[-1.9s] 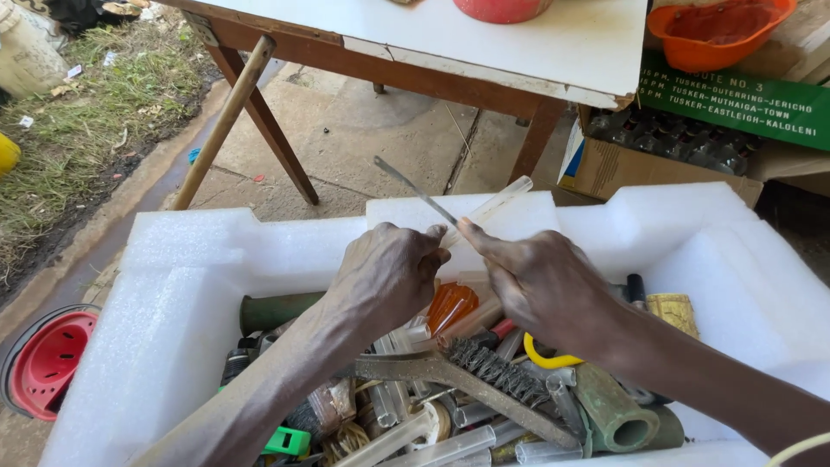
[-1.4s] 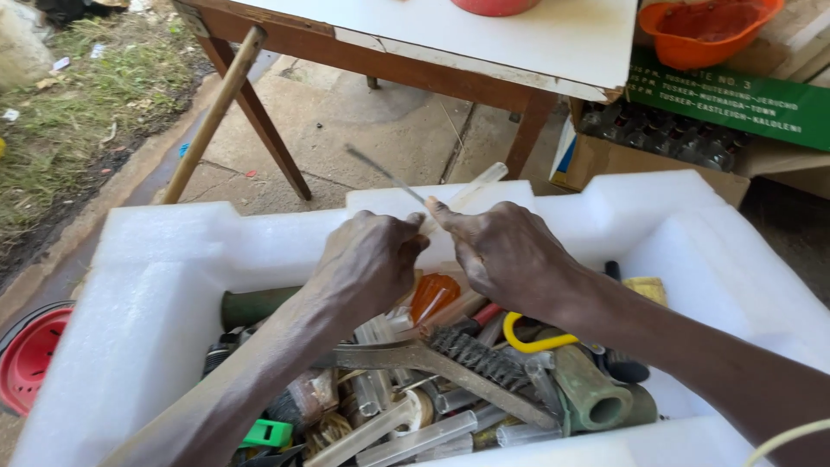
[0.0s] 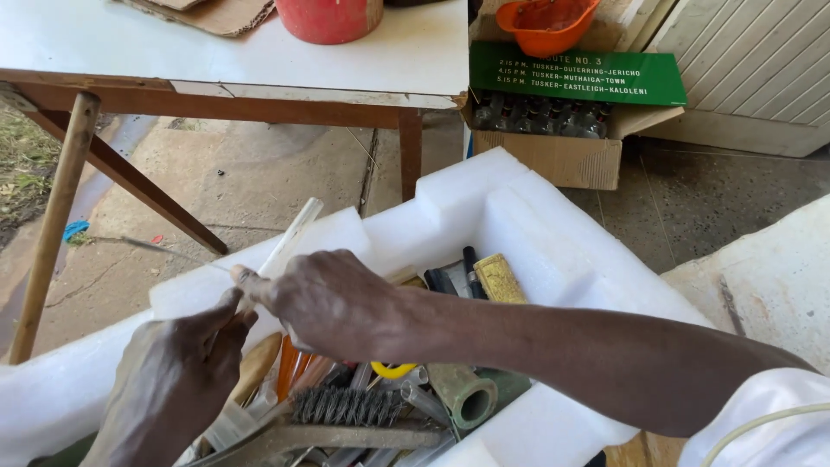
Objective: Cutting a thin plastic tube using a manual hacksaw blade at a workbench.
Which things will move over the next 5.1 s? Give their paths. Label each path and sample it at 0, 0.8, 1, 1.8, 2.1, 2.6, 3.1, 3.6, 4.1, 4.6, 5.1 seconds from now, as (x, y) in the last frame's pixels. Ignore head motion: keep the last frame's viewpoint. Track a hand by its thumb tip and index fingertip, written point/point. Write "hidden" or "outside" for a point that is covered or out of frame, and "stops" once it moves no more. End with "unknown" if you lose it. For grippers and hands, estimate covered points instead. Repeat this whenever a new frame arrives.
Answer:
thin metal hacksaw blade: (182, 256) (76, 303) (46, 302) outside outside outside (2, 384) (11, 383) outside outside outside
thin translucent plastic tube: (275, 259) (227, 251) (170, 280) (75, 349) (63, 342) (72, 348) (71, 352) (75, 356) (71, 353) (88, 335) (88, 331)
left hand: (241, 325)/(246, 301) (190, 362)/(199, 350) (152, 353)/(147, 332) (68, 427)/(71, 398) (49, 421)/(48, 405) (61, 414)/(85, 452) (54, 417)/(59, 393) (51, 409)/(61, 385) (58, 405)/(84, 453) (71, 400)/(89, 453) (69, 402)/(86, 454)
right hand: (311, 293)/(235, 263) (217, 331)/(136, 311) (196, 320)/(122, 303) (151, 375)/(155, 380) (116, 362)/(55, 385) (124, 370)/(66, 394) (144, 372)/(129, 380) (131, 372)/(127, 370) (134, 371)/(75, 387) (120, 369)/(40, 379) (108, 370)/(67, 388)

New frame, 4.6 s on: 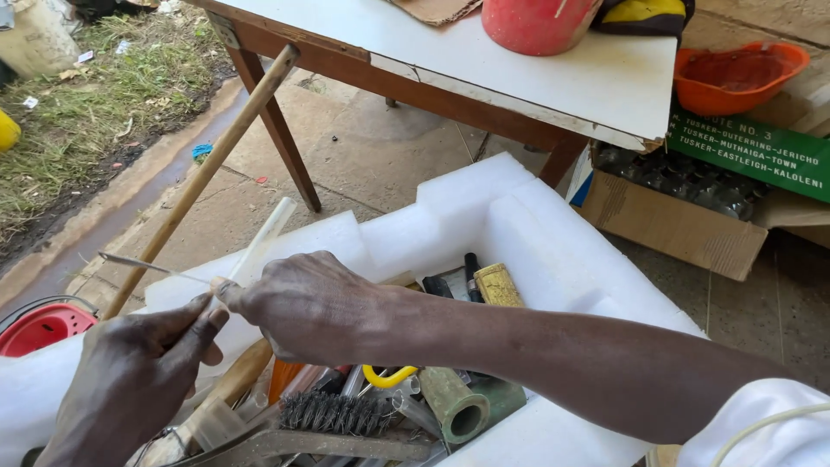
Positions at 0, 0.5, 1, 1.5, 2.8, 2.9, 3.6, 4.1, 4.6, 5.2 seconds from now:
thin metal hacksaw blade: (166, 271) (164, 264) (171, 281) (197, 294) (197, 293) (160, 278) (148, 278) (164, 279) (204, 286) (204, 289)
thin translucent plastic tube: (249, 259) (246, 255) (244, 265) (239, 270) (235, 277) (243, 266) stops
left hand: (224, 312)/(222, 363) (218, 311)/(216, 362) (228, 310)/(226, 354) (214, 313)/(217, 296) (224, 307)/(224, 357) (216, 309)/(231, 298) (212, 317)/(220, 304) (220, 305)/(230, 344) stops
right hand: (278, 302)/(215, 286) (267, 299)/(231, 302) (278, 316)/(237, 311) (295, 325)/(280, 325) (305, 317)/(251, 303) (271, 334)/(285, 342) (244, 309)/(234, 311) (265, 308)/(212, 289) (329, 314)/(311, 327) (307, 308)/(282, 318)

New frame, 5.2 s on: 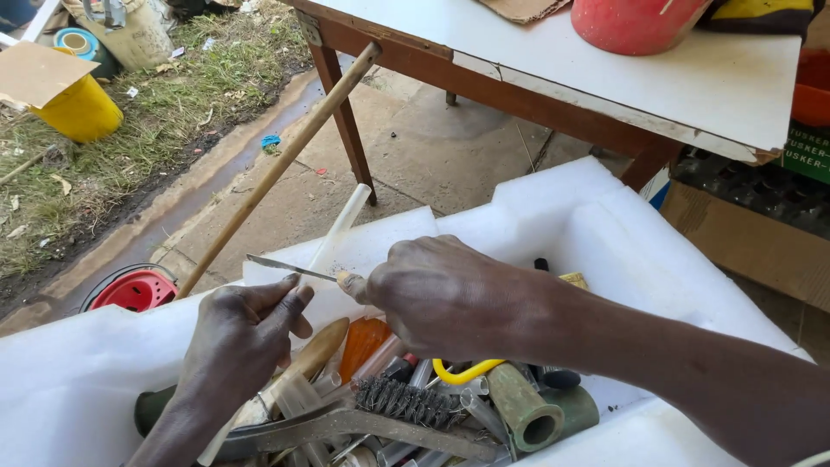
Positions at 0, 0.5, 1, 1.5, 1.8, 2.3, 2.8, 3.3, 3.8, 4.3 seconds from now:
thin metal hacksaw blade: (301, 270) (297, 270) (265, 259) (261, 252) (304, 272) (276, 262) (262, 249) (272, 247) (278, 214) (267, 251)
thin translucent plastic tube: (326, 250) (323, 251) (326, 251) (323, 249) (320, 259) (324, 248) (321, 241) (325, 237) (304, 258) (309, 256)
left hand: (310, 289)/(314, 329) (309, 285)/(313, 334) (310, 286)/(313, 335) (310, 284)/(315, 323) (309, 286)/(313, 334) (309, 288)/(313, 326) (301, 283)/(310, 319) (303, 281)/(309, 298) (281, 303)/(279, 287) (289, 308)/(290, 280)
right hand: (392, 297)/(364, 304) (395, 290)/(338, 281) (385, 305)/(307, 270) (359, 295)/(306, 272) (396, 296)/(340, 281) (375, 296)/(344, 306) (356, 294)/(299, 268) (368, 301)/(310, 272) (367, 271)/(310, 228) (344, 302)/(327, 284)

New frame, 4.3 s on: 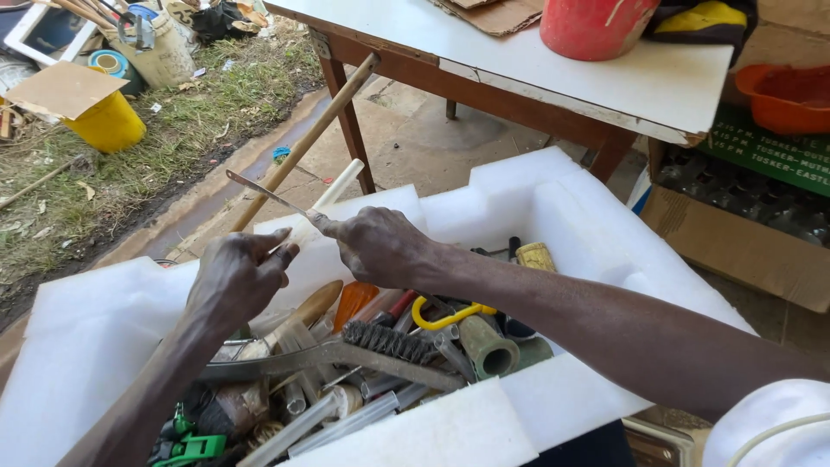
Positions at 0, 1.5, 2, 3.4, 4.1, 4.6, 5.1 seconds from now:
thin metal hacksaw blade: (278, 198) (322, 194) (334, 201) (326, 202) (340, 202) (329, 205) (327, 203)
thin translucent plastic tube: (311, 214) (354, 202) (353, 203) (350, 212) (338, 218) (330, 224) (329, 220)
left hand: (293, 254)/(295, 235) (330, 234)/(321, 223) (334, 233)/(331, 225) (332, 238)/(330, 233) (330, 232)/(322, 227) stops
right hand: (338, 243)/(325, 232) (376, 229)/(343, 217) (383, 232)/(364, 230) (373, 245)/(357, 239) (378, 228)/(377, 232) (368, 225)/(344, 217) (363, 237)/(349, 236)

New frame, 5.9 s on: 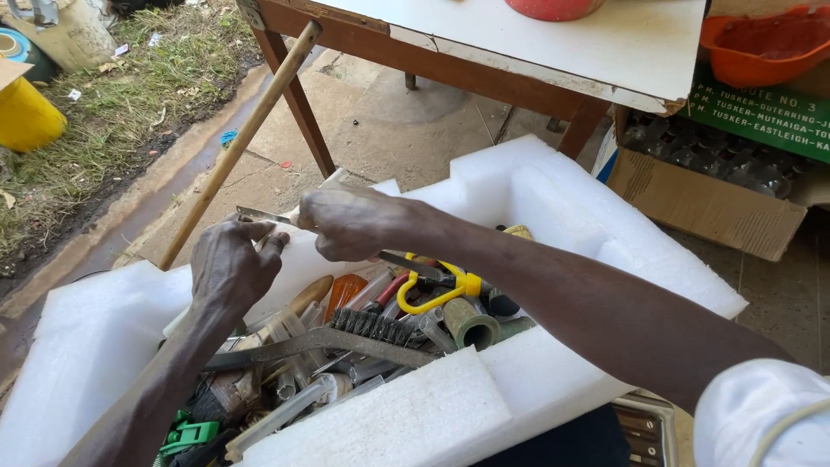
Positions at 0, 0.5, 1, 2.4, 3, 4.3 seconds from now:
thin metal hacksaw blade: (275, 218) (270, 211) (261, 205) (269, 205) (282, 219) (269, 218)
thin translucent plastic tube: (284, 227) (283, 222) (315, 191) (302, 203) (291, 214) (294, 207)
left hand: (281, 239)/(278, 223) (282, 240)/(278, 226) (278, 232)/(268, 225) (280, 235)/(269, 227) (281, 239)/(272, 243) (273, 236)/(273, 236)
right hand: (328, 233)/(322, 240) (317, 232)/(306, 240) (309, 233)/(298, 238) (327, 230)/(292, 217) (342, 236)/(322, 239) (326, 238)/(293, 229)

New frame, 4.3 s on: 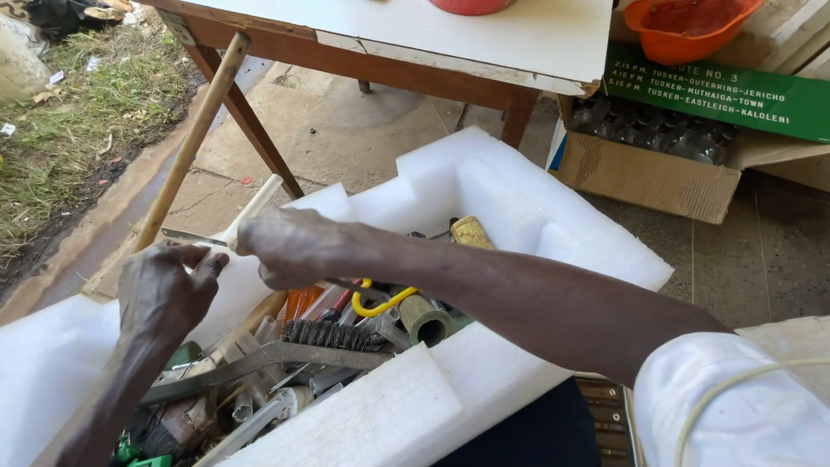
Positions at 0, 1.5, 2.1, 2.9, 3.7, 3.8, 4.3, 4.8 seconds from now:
thin metal hacksaw blade: (207, 240) (191, 218) (192, 242) (208, 223) (211, 228) (212, 226) (203, 224) (193, 218)
thin translucent plastic tube: (239, 226) (225, 237) (238, 227) (236, 238) (227, 242) (225, 243) (264, 202) (216, 231)
right hand: (271, 253)/(236, 248) (250, 247)/(255, 252) (255, 265)/(238, 265) (256, 250)/(263, 258) (261, 248)/(258, 253) (266, 250)/(261, 253) (241, 240)/(249, 257) (230, 239)/(229, 244)

